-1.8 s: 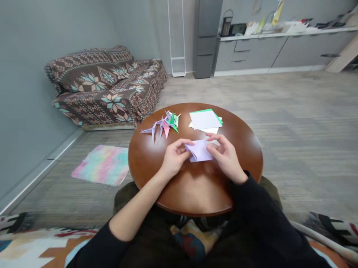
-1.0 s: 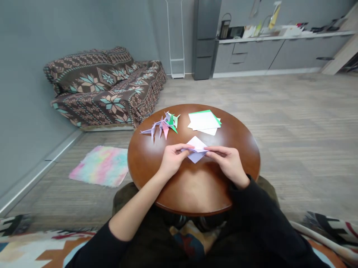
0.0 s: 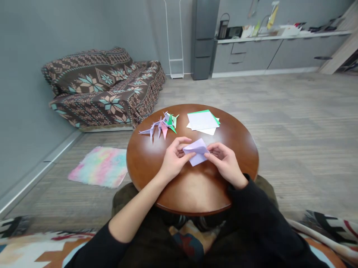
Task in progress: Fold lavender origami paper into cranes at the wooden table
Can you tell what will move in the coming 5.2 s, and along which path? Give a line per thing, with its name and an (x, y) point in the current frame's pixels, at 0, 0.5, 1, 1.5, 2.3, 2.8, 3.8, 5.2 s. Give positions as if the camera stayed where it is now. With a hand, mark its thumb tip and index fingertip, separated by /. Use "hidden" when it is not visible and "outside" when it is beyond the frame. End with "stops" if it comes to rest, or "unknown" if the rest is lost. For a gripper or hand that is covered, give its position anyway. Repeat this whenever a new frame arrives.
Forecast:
folded lavender origami paper: (196, 152) (199, 154) (196, 157) (196, 158) (196, 157) (198, 157) (196, 160) (198, 157)
left hand: (196, 153)/(189, 142) (196, 153)/(194, 149) (195, 152)/(193, 150) (194, 151)/(193, 151) (189, 148)/(192, 148) (195, 153)/(195, 151) (195, 151)/(193, 153) (193, 151)/(187, 148)
right hand: (204, 155)/(206, 151) (202, 156)/(202, 156) stops

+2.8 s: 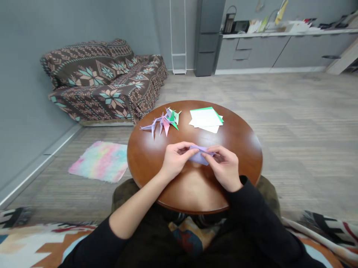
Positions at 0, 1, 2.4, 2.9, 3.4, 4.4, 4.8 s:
folded lavender origami paper: (201, 155) (199, 158) (201, 155) (210, 136) (202, 121) (207, 121) (206, 124)
left hand: (199, 150)/(198, 149) (198, 149)/(196, 151) (196, 149)/(190, 145) (201, 134)/(199, 130) (196, 116)/(197, 117) (198, 116)/(200, 121) (200, 121)/(199, 121)
right hand: (204, 154)/(205, 156) (202, 155)/(205, 155) (208, 156)/(206, 153) (217, 129)/(211, 131) (206, 117)/(204, 115) (206, 116)/(210, 118) (205, 119)/(210, 119)

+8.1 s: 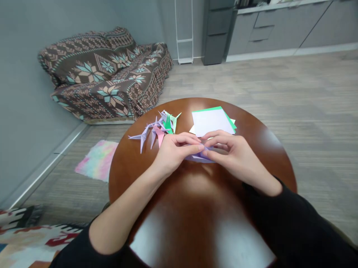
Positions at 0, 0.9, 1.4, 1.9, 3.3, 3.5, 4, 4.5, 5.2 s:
folded lavender origami paper: (201, 154) (203, 152) (208, 148) (216, 151) (219, 152) (219, 154) (213, 148) (212, 147) (204, 143)
left hand: (206, 149)/(203, 148) (205, 145)/(199, 139) (202, 141)/(196, 137) (207, 146)/(202, 139) (210, 149)/(204, 147) (211, 151)/(202, 146) (206, 147)/(202, 148) (204, 150)/(200, 152) (206, 147)/(202, 150)
right hand: (203, 153)/(203, 154) (205, 148)/(206, 143) (205, 150)/(211, 134) (205, 146)/(214, 135) (207, 148)/(214, 136) (207, 151)/(215, 137) (210, 153)/(219, 135) (211, 153)/(219, 137) (209, 148)/(211, 144)

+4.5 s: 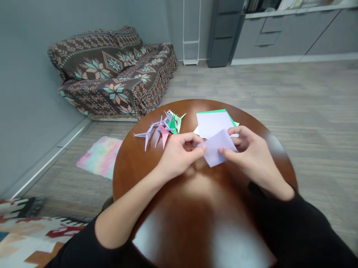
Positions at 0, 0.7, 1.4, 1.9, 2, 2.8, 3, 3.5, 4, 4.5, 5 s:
folded lavender origami paper: (218, 147) (210, 144) (206, 146) (208, 148) (208, 148) (199, 142) (199, 142) (204, 140) (207, 140) (219, 147) (220, 148)
left hand: (210, 150)/(206, 152) (212, 147)/(207, 150) (211, 149)/(204, 152) (218, 151)/(209, 155) (220, 152)/(209, 156) (212, 148)/(206, 138) (213, 148)/(207, 138) (193, 129)/(190, 132) (202, 135)/(196, 132) (210, 141)/(206, 135) (218, 151)/(212, 141)
right hand: (217, 153)/(225, 138) (215, 148)/(217, 145) (218, 149)/(223, 152) (215, 153)/(216, 156) (215, 154)/(216, 156) (220, 153)/(222, 156) (216, 151)/(219, 155) (215, 151)/(221, 155) (217, 150)/(221, 153) (220, 147)/(215, 142) (216, 152)/(213, 148)

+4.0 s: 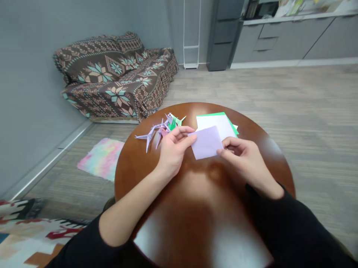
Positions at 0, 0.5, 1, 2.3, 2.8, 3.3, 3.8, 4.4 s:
folded lavender origami paper: (206, 142) (218, 148) (218, 150) (207, 153) (217, 139) (202, 138) (207, 148) (204, 144)
left hand: (201, 137)/(195, 134) (209, 143)/(205, 138) (216, 152)/(211, 143) (208, 158)/(211, 146) (197, 140)/(201, 136) (201, 138)/(199, 136) (209, 148)/(209, 143) (206, 142)/(205, 142)
right hand: (216, 152)/(220, 155) (219, 148)/(214, 144) (215, 154)/(212, 150) (215, 154)/(217, 157) (225, 141)/(227, 144) (223, 143)/(226, 140) (207, 161)/(209, 152) (212, 155)/(212, 154)

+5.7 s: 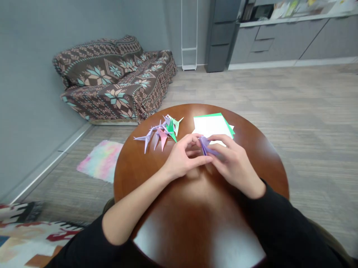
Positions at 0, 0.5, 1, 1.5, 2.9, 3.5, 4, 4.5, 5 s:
folded lavender origami paper: (205, 147) (202, 150) (205, 155) (206, 152) (206, 145) (210, 143) (210, 151) (206, 157) (207, 163)
left hand: (211, 160)/(201, 150) (202, 149)/(198, 146) (205, 150)/(203, 147) (215, 167)/(210, 149) (214, 160)/(203, 149) (203, 144)/(197, 141) (211, 157)/(205, 153) (207, 151)/(202, 145) (212, 153)/(208, 149)
right hand: (211, 153)/(205, 153) (210, 153)/(209, 154) (206, 158)/(207, 159) (209, 154)/(212, 155) (213, 149)/(216, 154) (215, 145)/(216, 147) (212, 148)/(214, 148) (209, 153)/(208, 152) (210, 151)/(213, 156)

